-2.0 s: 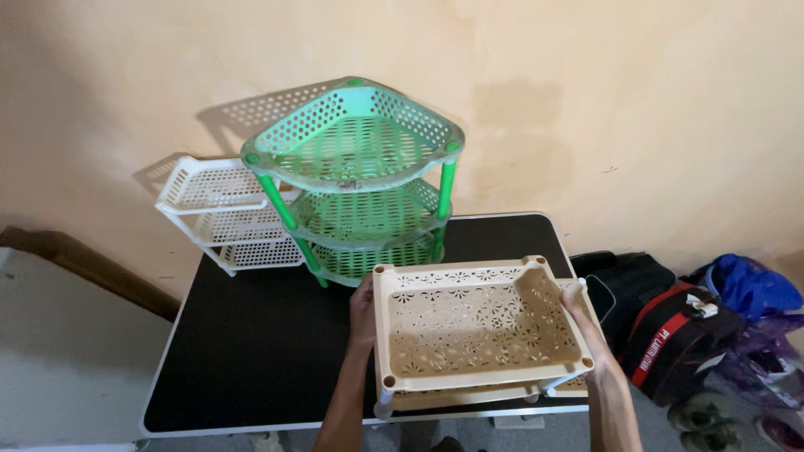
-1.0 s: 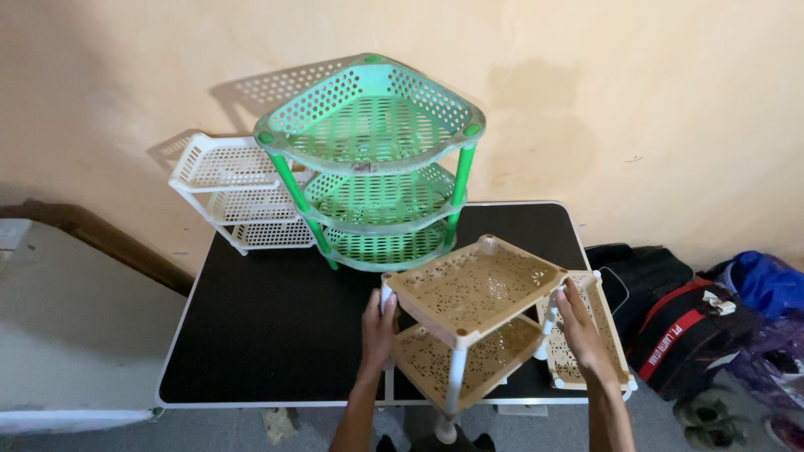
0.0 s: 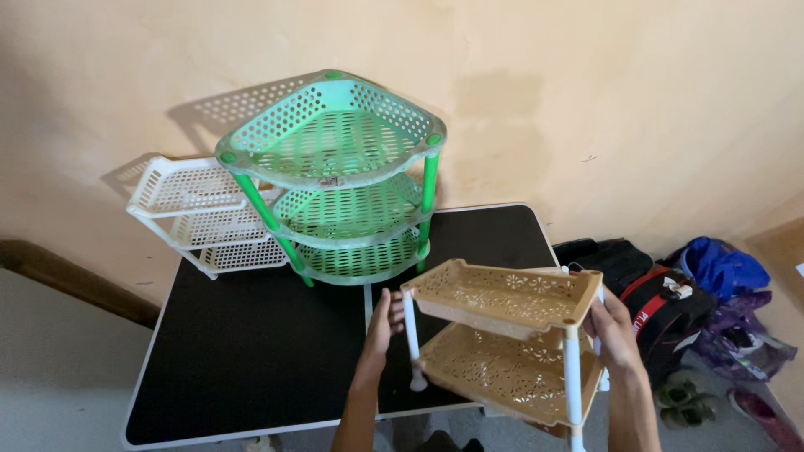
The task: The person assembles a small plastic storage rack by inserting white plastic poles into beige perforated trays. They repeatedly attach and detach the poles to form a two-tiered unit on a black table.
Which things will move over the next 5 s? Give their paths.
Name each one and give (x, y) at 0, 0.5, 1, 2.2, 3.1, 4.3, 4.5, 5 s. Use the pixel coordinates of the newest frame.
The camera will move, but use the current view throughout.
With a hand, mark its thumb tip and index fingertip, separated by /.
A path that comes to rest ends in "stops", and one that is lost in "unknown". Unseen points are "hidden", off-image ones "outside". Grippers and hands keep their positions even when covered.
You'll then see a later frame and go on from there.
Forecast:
beige two-tier plastic rack: (502, 334) (476, 332) (410, 323) (350, 331) stops
white plastic pole: hidden hidden hidden (487, 350) (487, 350) (513, 261) (511, 269) (497, 277)
left hand: (383, 289)/(399, 287) (378, 312)/(402, 308) (329, 335)/(343, 332) (283, 330)/(278, 325) (498, 291)/(497, 289) (534, 264)/(525, 247) (538, 269)/(527, 250) (490, 255)/(490, 236)
right hand: (590, 290)/(574, 280) (537, 314)/(550, 272) (483, 304)/(478, 298) (418, 310)/(412, 305) (538, 316)/(531, 308) (519, 282)/(524, 263) (509, 288)/(516, 272) (517, 300)/(525, 291)

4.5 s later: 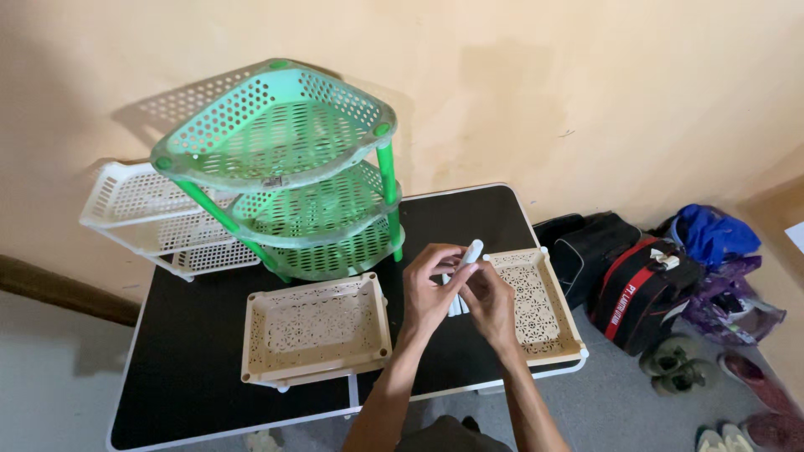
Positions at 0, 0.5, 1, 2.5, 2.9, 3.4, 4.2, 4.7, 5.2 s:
beige two-tier plastic rack: (317, 330) (317, 330) (317, 330) (364, 320) (427, 281) (441, 319) (357, 342) (349, 352) (339, 349)
white plastic pole: (467, 261) (451, 271) (463, 286) (329, 321) (461, 283) (477, 284) (394, 303) (402, 307) (402, 302)
left hand: (476, 265)/(465, 247) (428, 253)/(431, 232) (459, 290)/(463, 273) (271, 353)/(270, 342) (372, 290)/(366, 275) (424, 295)/(418, 271) (352, 323)/(342, 302) (367, 333)/(354, 310) (363, 323)/(358, 302)
right hand: (456, 283)/(463, 266) (460, 297)/(468, 287) (449, 295)/(452, 277) (313, 344)/(317, 337) (436, 301)/(434, 287) (476, 297)/(465, 299) (401, 309)/(387, 293) (406, 315)/(386, 293) (393, 319)/(388, 296)

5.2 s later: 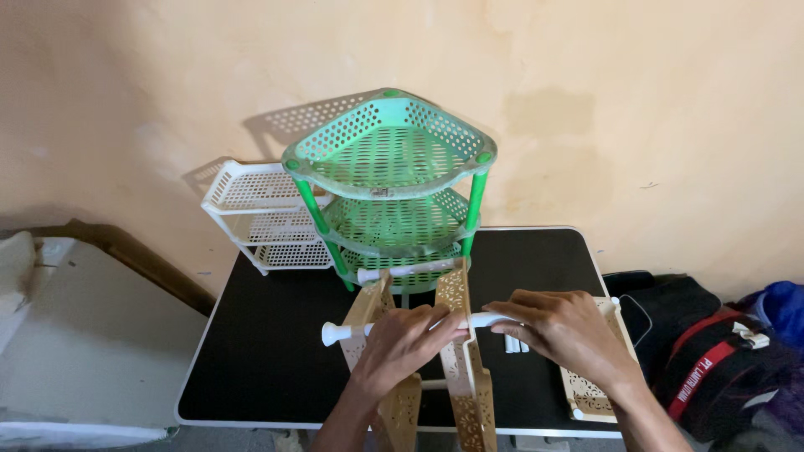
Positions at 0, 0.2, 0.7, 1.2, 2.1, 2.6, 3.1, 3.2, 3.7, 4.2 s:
beige two-tier plastic rack: (425, 359) (426, 343) (484, 357) (498, 359) (429, 347) (399, 340) stops
white plastic pole: (513, 319) (502, 331) (456, 334) (478, 405) (346, 391) (327, 368) stops
left hand: (458, 336)/(457, 315) (445, 346)/(447, 327) (425, 355)/(414, 338) (433, 390)/(432, 368) (359, 317)/(360, 304) (339, 330)/(341, 324) (298, 371)/(304, 376) (327, 400)/(334, 410) (533, 380)/(535, 391) (523, 326)/(513, 326)
right hand: (499, 335)/(492, 313) (552, 287)/(508, 282) (511, 309)/(501, 298) (509, 313)/(498, 303) (490, 343)/(494, 334) (454, 331)/(454, 327) (481, 335)/(478, 328) (503, 341)/(500, 334) (546, 345)/(542, 338) (530, 329)/(524, 318)

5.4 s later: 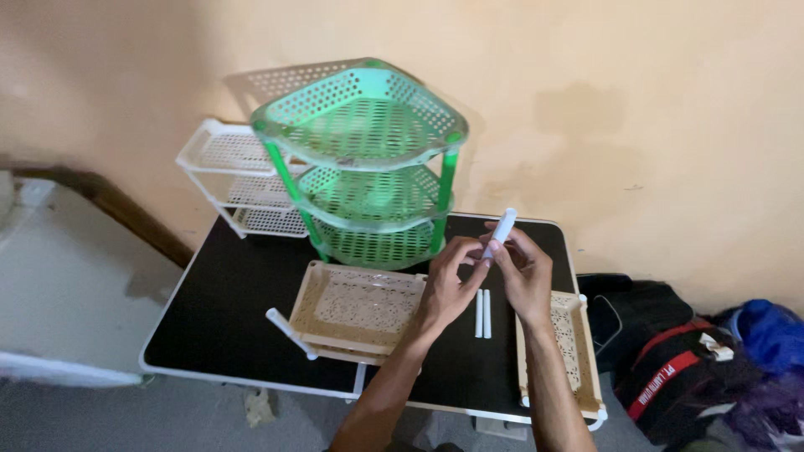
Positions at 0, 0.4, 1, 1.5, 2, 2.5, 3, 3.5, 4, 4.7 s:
beige two-tier plastic rack: (362, 314) (362, 314) (345, 318) (307, 337) (326, 385) (354, 351) (379, 348) (381, 343) (404, 344) (445, 331)
white plastic pole: (284, 325) (284, 325) (254, 317) (232, 245) (352, 282) (440, 252) (477, 265) (474, 269) (507, 279) (545, 275)
white plastic pole: (499, 235) (409, 273) (400, 341) (350, 326) (371, 324) (420, 301) (459, 312) (480, 327) (437, 287) (371, 245)
left hand: (491, 261)/(487, 244) (381, 321)/(388, 341) (359, 342)/(365, 339) (291, 328)/(276, 308) (317, 338)/(319, 314) (357, 331)/(363, 289) (406, 337)/(415, 290) (421, 351)/(426, 310) (391, 310)/(400, 287) (336, 275)/(346, 261)
right hand: (491, 243)/(489, 224) (392, 288)/(389, 278) (390, 358)/(381, 344) (326, 344)/(323, 332) (347, 340)/(343, 325) (406, 317)/(400, 286) (439, 320)/(443, 303) (450, 338)/(451, 316) (508, 315)/(506, 309) (522, 321)/(526, 308)

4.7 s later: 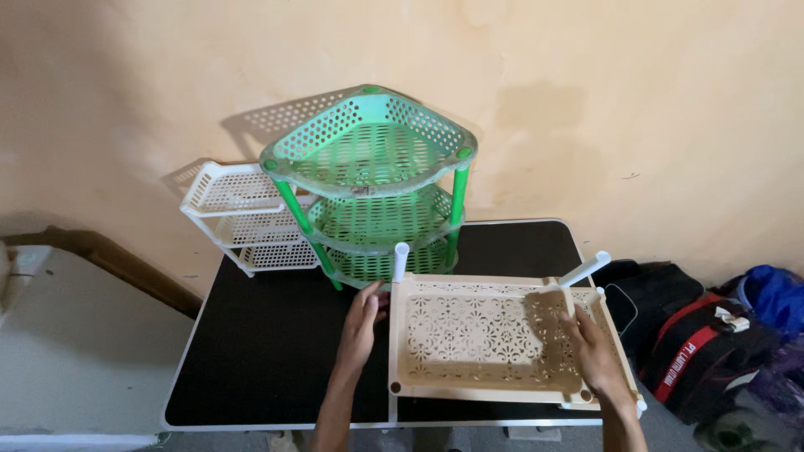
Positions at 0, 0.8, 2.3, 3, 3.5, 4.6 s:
beige two-tier plastic rack: (487, 339) (472, 351) (403, 342) stops
white plastic pole: (584, 270) (550, 283) (462, 285) stops
white plastic pole: (401, 262) (384, 292) (336, 289) stops
left hand: (375, 297)/(380, 282) (395, 336)/(394, 319) (346, 342)/(337, 319) (569, 329)/(564, 317) (533, 300)/(527, 295) (526, 330)/(519, 325)
right hand: (567, 319)/(566, 305) (542, 328)/(541, 316) (459, 330)/(458, 322) (589, 339)/(586, 326) (555, 310)/(548, 301) (524, 321)/(527, 316)

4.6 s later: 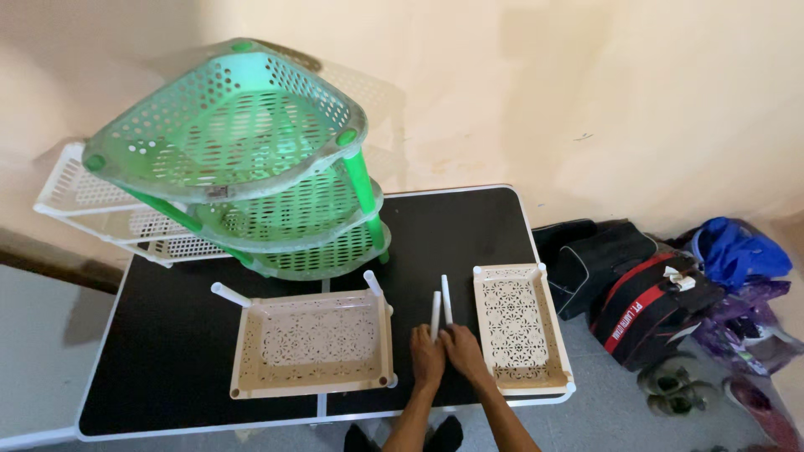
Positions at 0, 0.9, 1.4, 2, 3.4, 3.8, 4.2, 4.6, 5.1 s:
beige two-tier plastic rack: (314, 343) (314, 343) (314, 343) (314, 343) (373, 322) (393, 351) (372, 345) (368, 353) (352, 369)
white plastic pole: (373, 284) (373, 284) (373, 284) (373, 284) (519, 254) (537, 344) (470, 349) (474, 357) (468, 384)
white plastic pole: (231, 295) (231, 295) (231, 295) (231, 295) (369, 169) (439, 224) (442, 229) (449, 234) (452, 256)
white plastic pole: (436, 314) (423, 264) (321, 300) (267, 362) (419, 305) (460, 305) (452, 296) (460, 303) (465, 323)
left hand: (441, 330)/(434, 325) (399, 309)/(387, 291) (267, 388)/(249, 370) (138, 410)/(107, 392) (289, 355)/(272, 336) (354, 341)/(343, 322) (363, 344)/(356, 320) (366, 349)/(363, 325) (364, 356)/(371, 345)
right hand: (437, 323)/(442, 316) (401, 316)/(398, 298) (259, 351)/(255, 323) (189, 400)/(180, 377) (308, 362)/(304, 339) (379, 334)/(379, 320) (402, 334)/(409, 320) (405, 350)/(400, 322) (409, 374)/(407, 344)

